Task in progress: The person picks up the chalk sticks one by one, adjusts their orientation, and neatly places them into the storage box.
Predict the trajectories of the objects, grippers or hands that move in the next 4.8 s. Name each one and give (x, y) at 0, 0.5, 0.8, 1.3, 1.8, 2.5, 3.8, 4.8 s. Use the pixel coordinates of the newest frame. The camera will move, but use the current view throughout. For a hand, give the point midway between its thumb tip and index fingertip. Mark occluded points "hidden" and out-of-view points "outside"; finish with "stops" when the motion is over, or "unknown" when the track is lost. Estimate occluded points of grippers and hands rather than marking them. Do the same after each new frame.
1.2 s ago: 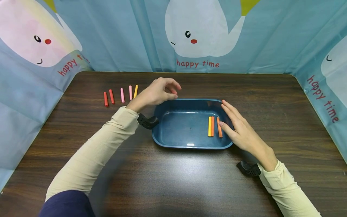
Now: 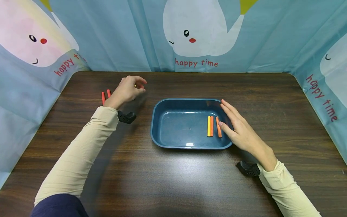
yellow chalk stick: (134, 92) (134, 92) (134, 92) (136, 93) (140, 95) (142, 94) (156, 93) (178, 103)
left hand: (141, 86) (135, 87) (132, 88) (133, 91) (137, 94) (138, 93) (153, 90) (177, 101)

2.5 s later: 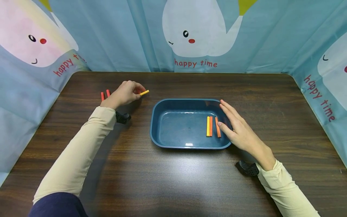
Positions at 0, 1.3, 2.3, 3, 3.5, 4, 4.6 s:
yellow chalk stick: (142, 94) (155, 93) (177, 103) (190, 111) (194, 116) (196, 120) (200, 124)
left hand: (137, 93) (153, 90) (176, 101) (190, 108) (193, 114) (196, 117) (200, 120)

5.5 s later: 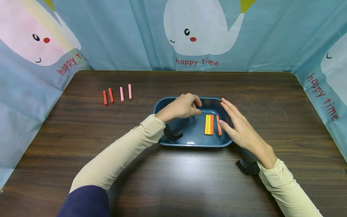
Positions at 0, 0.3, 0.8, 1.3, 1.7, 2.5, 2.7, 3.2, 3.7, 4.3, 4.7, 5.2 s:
pale pink chalk stick: (130, 92) (130, 92) (130, 92) (130, 92) (130, 92) (130, 92) (130, 92) (130, 92) (130, 92) (137, 92) (138, 92) (141, 90)
left hand: (198, 110) (192, 101) (180, 93) (165, 89) (154, 86) (136, 85) (134, 86) (129, 88) (128, 89) (134, 91) (134, 91) (138, 89)

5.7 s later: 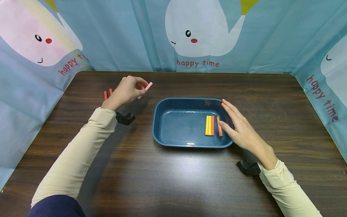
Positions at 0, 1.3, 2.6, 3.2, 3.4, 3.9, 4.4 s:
pale pink chalk stick: (145, 90) (170, 100) (193, 115) (198, 120) (200, 121) (202, 124) (204, 125)
left hand: (142, 89) (169, 98) (194, 112) (199, 117) (200, 117) (202, 117) (199, 115)

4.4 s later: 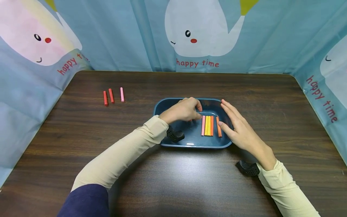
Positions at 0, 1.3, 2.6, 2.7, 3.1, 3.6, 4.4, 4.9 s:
pink chalk stick: (122, 95) (122, 95) (122, 95) (122, 95) (122, 95) (122, 95) (129, 94) (131, 97)
left hand: (199, 116) (182, 102) (141, 89) (140, 89) (132, 88) (123, 89) (125, 94) (127, 96)

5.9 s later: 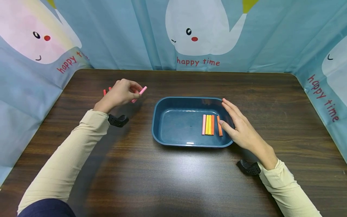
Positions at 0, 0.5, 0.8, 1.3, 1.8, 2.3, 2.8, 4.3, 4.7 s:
pink chalk stick: (139, 95) (146, 95) (152, 95) (162, 98) (174, 102) (184, 107) (191, 114) (200, 125) (200, 125)
left hand: (135, 94) (143, 94) (149, 94) (160, 97) (172, 100) (183, 105) (191, 112) (199, 115) (199, 115)

